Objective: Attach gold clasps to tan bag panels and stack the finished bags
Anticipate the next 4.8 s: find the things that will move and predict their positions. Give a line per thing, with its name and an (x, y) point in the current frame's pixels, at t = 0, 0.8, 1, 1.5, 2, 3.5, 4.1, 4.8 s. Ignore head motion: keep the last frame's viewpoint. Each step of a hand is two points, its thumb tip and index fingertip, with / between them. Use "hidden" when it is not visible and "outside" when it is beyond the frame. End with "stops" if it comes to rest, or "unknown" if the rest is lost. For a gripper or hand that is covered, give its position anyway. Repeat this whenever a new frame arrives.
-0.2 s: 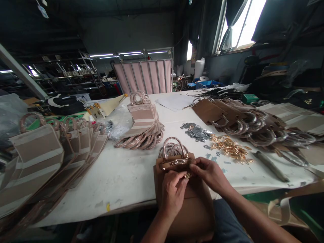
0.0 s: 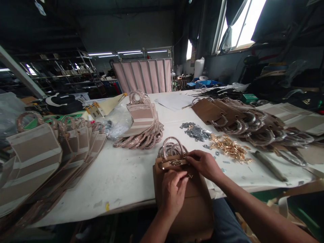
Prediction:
left hand: (185, 178)/(188, 175) (181, 175)/(182, 169) (184, 179)/(185, 172) (182, 179)/(189, 171) (184, 178)/(186, 172) (188, 180)/(188, 177) (185, 178)/(185, 174) (184, 179)/(185, 172)
right hand: (189, 157)/(188, 158) (188, 175)/(188, 175) (187, 175)/(186, 177) (187, 175)/(187, 179) (190, 177)/(189, 181) (192, 180)/(188, 180) (191, 176)/(188, 179) (190, 178)/(186, 175)

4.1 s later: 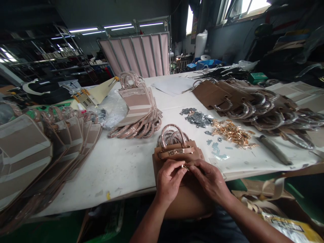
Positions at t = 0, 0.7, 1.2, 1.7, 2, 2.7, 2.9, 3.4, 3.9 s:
tan bag panel with handles: (184, 186) (184, 186) (185, 185) (185, 186) (185, 186) (185, 186) (185, 186) (184, 188) (180, 197)
gold clasp: (185, 166) (185, 166) (185, 165) (185, 167) (185, 165) (187, 167) (186, 166) (180, 166) (167, 177)
left hand: (185, 169)/(185, 164) (183, 169)/(185, 162) (184, 169)/(185, 162) (185, 169)/(186, 167) (184, 168)/(186, 166) (185, 169)/(188, 165) (185, 168)/(186, 164) (171, 168)/(165, 159) (165, 160)/(150, 150)
right hand: (191, 167)/(188, 169) (191, 169)/(186, 165) (189, 168)/(190, 172) (189, 170)/(190, 172) (190, 171)/(190, 173) (190, 163)/(190, 170) (192, 164)/(187, 164) (183, 167)/(181, 165) (170, 180)/(164, 174)

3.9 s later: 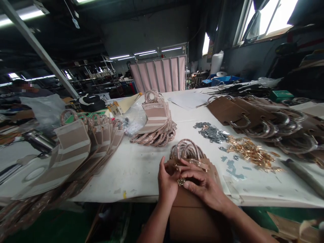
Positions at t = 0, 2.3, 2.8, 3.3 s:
tan bag panel with handles: (192, 204) (192, 186) (192, 186) (194, 188)
right hand: (184, 184)/(179, 179) (192, 162)/(187, 161) (191, 163)/(188, 164) (192, 163)/(189, 163)

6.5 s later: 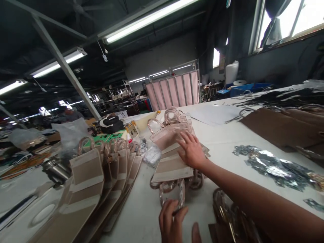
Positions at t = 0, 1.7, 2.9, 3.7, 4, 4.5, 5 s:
tan bag panel with handles: (172, 164) (180, 146) (170, 139) (171, 133) stops
stack of beige-lined bag panels: (177, 154) (184, 152) (172, 145) (171, 141) stops
left hand: (182, 217)/(184, 209) (181, 124)/(174, 130) (178, 127)/(166, 122) (172, 134)/(167, 127) (210, 229)/(201, 208) outside outside/(235, 227)
right hand: (179, 153)/(176, 144) (192, 136)/(192, 137) (177, 135)/(177, 134) (208, 136)/(207, 136) (309, 200)/(279, 193) outside outside

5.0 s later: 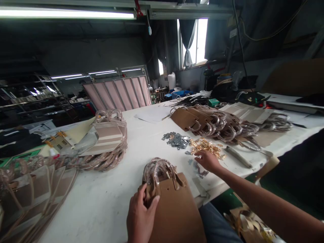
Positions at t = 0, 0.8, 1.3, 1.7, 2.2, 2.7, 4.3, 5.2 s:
tan bag panel with handles: (173, 213) (174, 221) (173, 226) (173, 224) (170, 226) (172, 228) (178, 229) (152, 210)
small gold strap fitting: hidden (194, 154) (164, 196) (164, 207) (160, 205) (165, 203) (159, 206) hidden
left hand: (154, 196)/(146, 186) (155, 201)/(152, 206) (150, 202)/(149, 207) (141, 210)/(146, 204) (140, 217)/(144, 209) (141, 220)/(145, 211) (150, 214)/(151, 210) unknown
right hand: (197, 158)/(195, 156) (194, 156)/(195, 157) (161, 205)/(161, 200) (160, 210)/(158, 204) (157, 211)/(160, 214) (163, 219)/(164, 217) (159, 217)/(158, 220) unknown

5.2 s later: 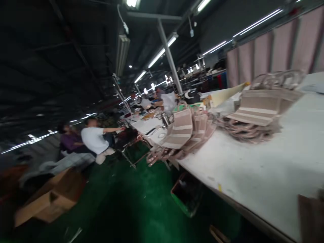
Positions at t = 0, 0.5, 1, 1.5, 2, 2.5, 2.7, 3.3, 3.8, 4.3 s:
tan bag panel with handles: (313, 219) outside outside outside outside outside outside outside outside outside

